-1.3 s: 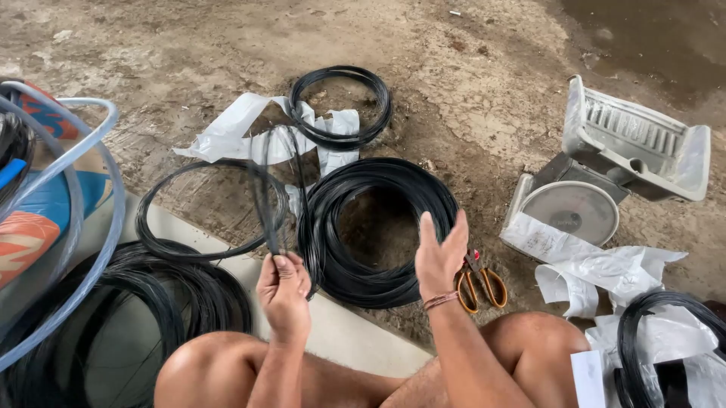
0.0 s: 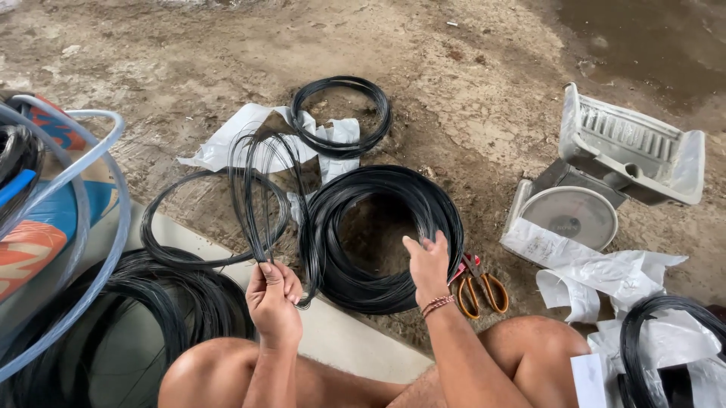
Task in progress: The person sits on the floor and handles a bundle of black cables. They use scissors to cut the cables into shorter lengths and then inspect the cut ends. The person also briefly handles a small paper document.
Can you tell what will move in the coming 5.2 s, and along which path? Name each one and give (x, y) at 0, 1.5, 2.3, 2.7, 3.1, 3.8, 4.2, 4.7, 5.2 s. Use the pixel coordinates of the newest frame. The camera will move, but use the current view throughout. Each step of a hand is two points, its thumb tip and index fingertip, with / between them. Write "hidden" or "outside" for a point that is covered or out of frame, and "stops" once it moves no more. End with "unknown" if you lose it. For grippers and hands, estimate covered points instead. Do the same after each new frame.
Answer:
bundle of thin black cable loops: (270, 215) (309, 211) (326, 211) (315, 211) (300, 207) (298, 208) (315, 209) (310, 205) (326, 209)
left hand: (267, 263)/(282, 280) (316, 268)/(326, 285) (336, 271)/(338, 288) (325, 267)/(342, 280) (311, 267)/(321, 271) (308, 264)/(322, 275) (321, 266)/(330, 278) (316, 266)/(323, 281) (333, 269)/(343, 257)
right hand: (406, 238)/(441, 233) (399, 226)/(400, 215) (352, 285)/(341, 231) (396, 238)/(386, 217) (410, 233)/(456, 227) (382, 247)/(420, 207) (334, 283)/(350, 225) (382, 238)/(373, 237) (339, 277)/(339, 233)

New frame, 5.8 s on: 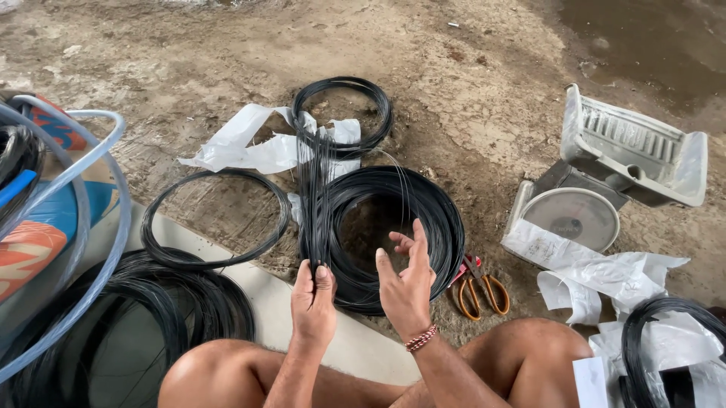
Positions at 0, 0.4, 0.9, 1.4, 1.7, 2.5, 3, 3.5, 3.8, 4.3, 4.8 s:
bundle of thin black cable loops: (315, 210) (315, 210) (325, 208) (324, 210) (304, 205) (326, 191) (329, 188) (269, 199) (274, 208) (282, 201) (281, 201)
orange-handled scissors: (479, 289) (479, 289) (479, 289) (479, 289) (479, 289) (473, 273) (471, 276) (510, 219) (391, 239) (342, 199) (335, 173)
left hand: (322, 269)/(330, 276) (321, 267)/(327, 285) (327, 269)/(325, 271) (330, 268)/(349, 271) (309, 266)/(321, 274) (338, 253)/(345, 271) (335, 255)/(344, 267) (262, 263)/(282, 269) (274, 267)/(293, 276) (278, 271)/(284, 295) (276, 273)/(287, 293)
right hand: (380, 252)/(417, 219) (384, 251)/(393, 225) (356, 275)/(383, 225) (370, 258)/(365, 216) (407, 225)/(406, 211) (462, 291)/(487, 275) (469, 299)/(480, 294) (485, 215)/(497, 221) (385, 245)/(374, 242) (331, 201)/(355, 209) (323, 175)/(350, 195)

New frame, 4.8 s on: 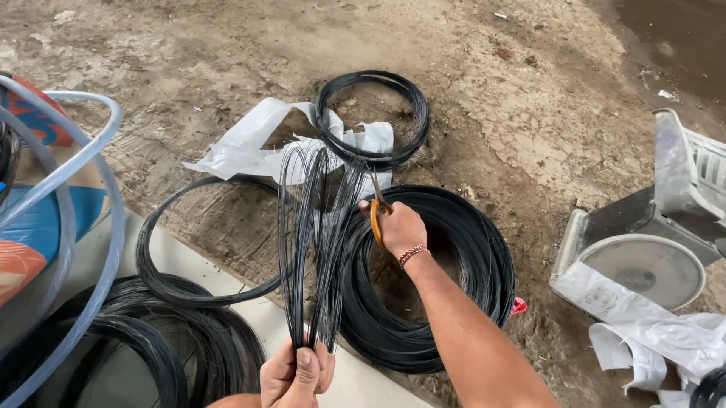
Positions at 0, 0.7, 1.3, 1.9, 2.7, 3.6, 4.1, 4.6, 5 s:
bundle of thin black cable loops: (315, 247) (304, 262) (310, 264) (281, 233) (197, 242) (221, 257) (260, 280) (274, 271) (287, 285)
orange-handled scissors: (377, 205) (428, 298) hidden hidden (432, 312) stops
left hand: (309, 351)/(320, 371) (303, 361)/(307, 387) outside outside (125, 384)/outside (229, 342)/(251, 347) (269, 330)/(289, 344) (232, 368)/(265, 391) outside
right hand: (359, 201)/(389, 226) (430, 315)/(443, 316) (410, 277)/(401, 268) (412, 295)/(396, 303) (428, 284)/(418, 290) (356, 332)/(344, 280) (332, 396)/(311, 372) (392, 321)/(380, 292) (394, 322)/(368, 323)

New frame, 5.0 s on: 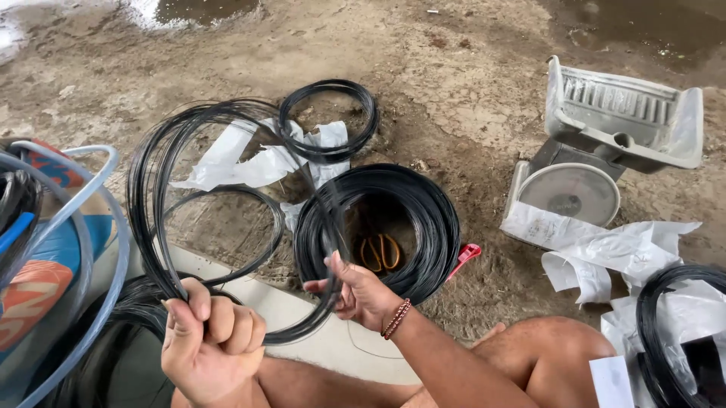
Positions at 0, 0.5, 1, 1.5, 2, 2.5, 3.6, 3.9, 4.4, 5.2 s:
bundle of thin black cable loops: (233, 221) (264, 224) (290, 223) (295, 247) (321, 258) (329, 263) (314, 235) (330, 257) (328, 254) (350, 257)
left hand: (177, 302)/(207, 317) (169, 325)/(208, 354) (219, 297)/(220, 314) (255, 282)/(138, 302) (303, 237)/(269, 245) (313, 273)/(286, 281) (164, 278)/(211, 296) (284, 290)/(181, 232) (233, 226)/(245, 264) (334, 248)/(321, 260)
right hand: (334, 252)/(324, 265) (344, 241)/(351, 232) (391, 212)/(402, 239) (367, 235)/(399, 257) (372, 250)/(390, 264) (362, 243)/(389, 259) (410, 197)/(430, 222) (371, 239)/(383, 253) (393, 213)/(406, 234) (370, 241)/(392, 250)

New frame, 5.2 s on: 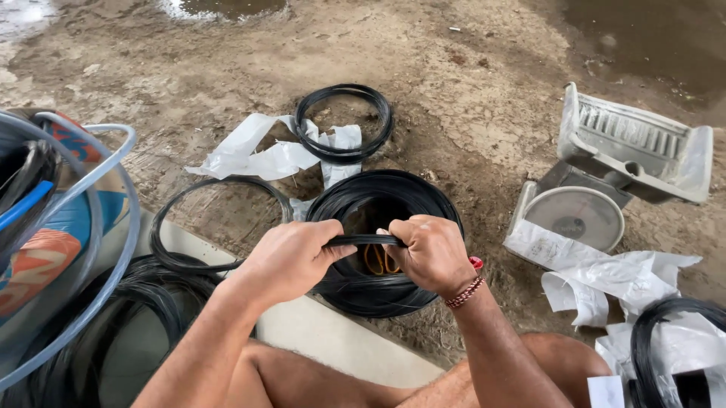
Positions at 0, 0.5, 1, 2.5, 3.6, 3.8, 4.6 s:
bundle of thin black cable loops: (363, 255) (363, 261) (368, 243) (408, 284) (405, 280) (397, 281) (389, 248)
left hand: (350, 244)/(335, 254) (353, 222)/(342, 248) (352, 209)/(341, 243) (361, 264)/(352, 295) (345, 256)/(357, 276) (338, 257)/(347, 260) (339, 247)/(331, 268)
right hand: (383, 242)/(404, 252) (385, 230)/(387, 200) (371, 242)/(371, 269) (364, 239)/(374, 235) (344, 245)/(355, 241) (351, 235)/(352, 236) (346, 247)/(353, 257)

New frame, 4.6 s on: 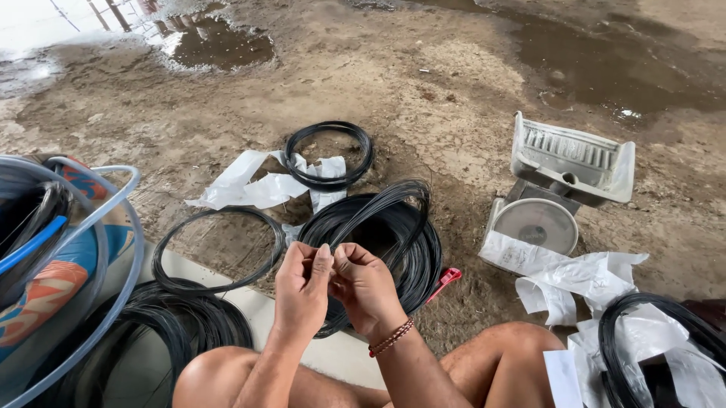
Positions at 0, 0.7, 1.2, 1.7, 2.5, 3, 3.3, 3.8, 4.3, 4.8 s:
bundle of thin black cable loops: (369, 249) (375, 257) (345, 250) (333, 258) (356, 258) (350, 265) (349, 278) (350, 281) (372, 281) (363, 241)
left hand: (326, 250)/(321, 269) (329, 259)/(320, 278) (258, 261)/(254, 272) (230, 265)/(239, 275) (330, 245)/(322, 255) (313, 262)/(298, 268) (340, 259)/(335, 268) (346, 264)/(343, 265) (346, 254)/(348, 269) (396, 292)/(396, 285)
right hand: (333, 252)/(339, 260) (342, 254)/(332, 255) (398, 229)/(466, 193) (418, 223)/(406, 237) (387, 246)/(396, 203) (380, 237)/(376, 228) (361, 253)/(361, 249) (352, 272)/(354, 261) (364, 244)/(370, 265) (371, 202)/(371, 220)

